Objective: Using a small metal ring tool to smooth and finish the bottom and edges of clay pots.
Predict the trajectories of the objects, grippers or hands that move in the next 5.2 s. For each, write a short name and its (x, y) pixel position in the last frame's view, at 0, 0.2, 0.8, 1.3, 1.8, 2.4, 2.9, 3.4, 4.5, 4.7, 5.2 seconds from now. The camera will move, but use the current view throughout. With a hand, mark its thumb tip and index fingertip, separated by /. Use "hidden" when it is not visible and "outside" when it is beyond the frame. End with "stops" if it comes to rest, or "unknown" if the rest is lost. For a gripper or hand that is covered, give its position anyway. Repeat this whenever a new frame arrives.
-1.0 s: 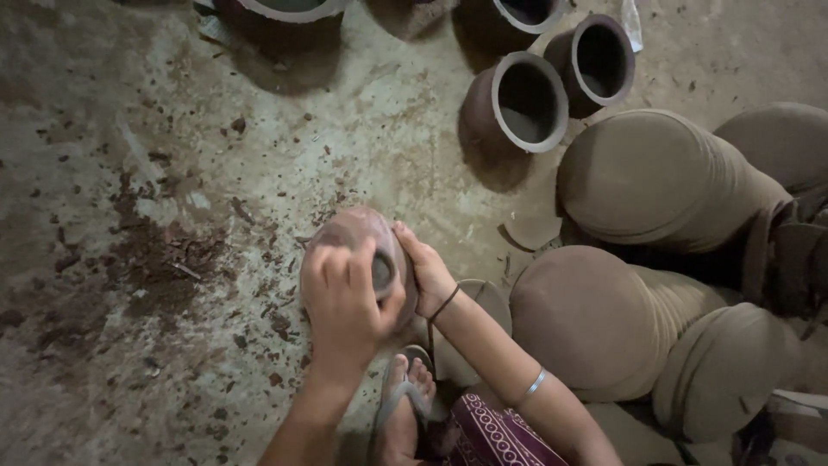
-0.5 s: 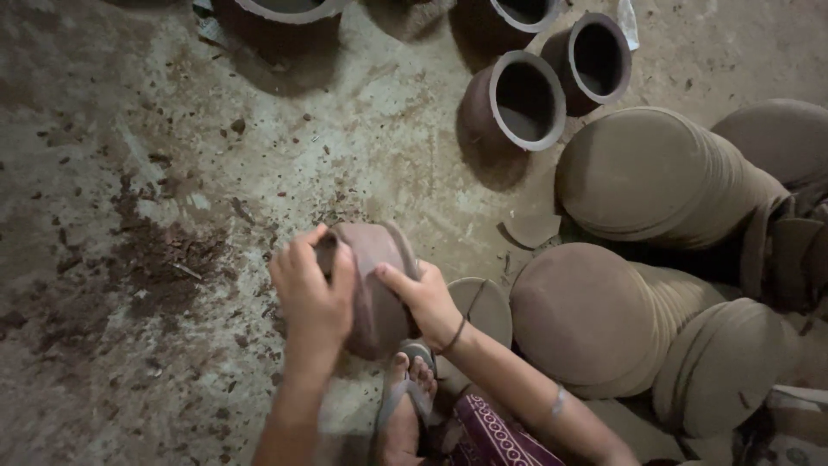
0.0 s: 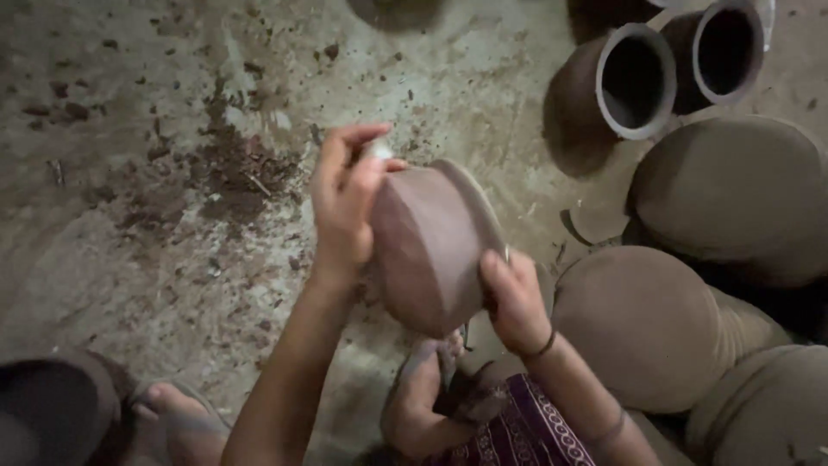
small brown clay pot: (431, 246) (442, 229) (445, 245) (425, 264) (455, 233) (446, 229) (458, 246) (449, 241) (419, 240) (431, 234) (450, 227)
small metal ring tool: (375, 158) (405, 210) (409, 262) (417, 260) (426, 257) (443, 310) (423, 193) (462, 299) (345, 171) (379, 198) (435, 289)
left hand: (381, 166)/(388, 139) (410, 217)/(410, 171) (436, 265)/(403, 229) (351, 195)/(373, 192) (456, 260)/(424, 214) (471, 302)/(452, 282) (448, 197)/(421, 170) (484, 300)/(467, 267) (363, 171)/(358, 150) (399, 199)/(377, 166) (455, 292)/(431, 253)
right hand: (484, 267)/(465, 274) (504, 239)/(469, 245) (547, 235)/(464, 239) (494, 305)/(479, 308) (518, 211)/(480, 199) (517, 204)/(482, 192) (495, 244)/(472, 253) (548, 235)/(467, 244) (454, 223)/(436, 237) (468, 210)/(443, 223) (508, 199)/(478, 184)

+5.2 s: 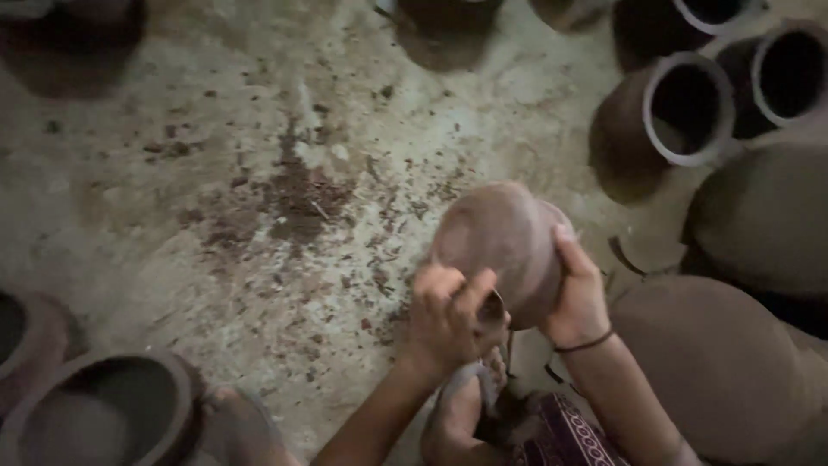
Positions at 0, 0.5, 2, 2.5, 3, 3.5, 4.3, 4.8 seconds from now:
small brown clay pot: (502, 254) (474, 282) (478, 295) (503, 272) (534, 258) (514, 279) (500, 267) (401, 296)
small metal ring tool: (485, 311) hidden hidden (438, 213) (451, 221) (462, 228) (439, 205) (329, 393)
left hand: (505, 315)/(483, 276) (415, 215)/(435, 214) (410, 221)/(439, 215) (458, 211)/(451, 190) (471, 351)/(462, 309) (474, 239)/(468, 207) (449, 206)/(444, 187) (351, 427)/(329, 352)
right hand: (561, 229)/(531, 215) (523, 318)/(508, 334) (549, 328)/(528, 333) (645, 275)/(537, 298) (613, 244)/(572, 224) (589, 294)/(539, 291) (615, 273)/(530, 286) (434, 303)/(448, 309)

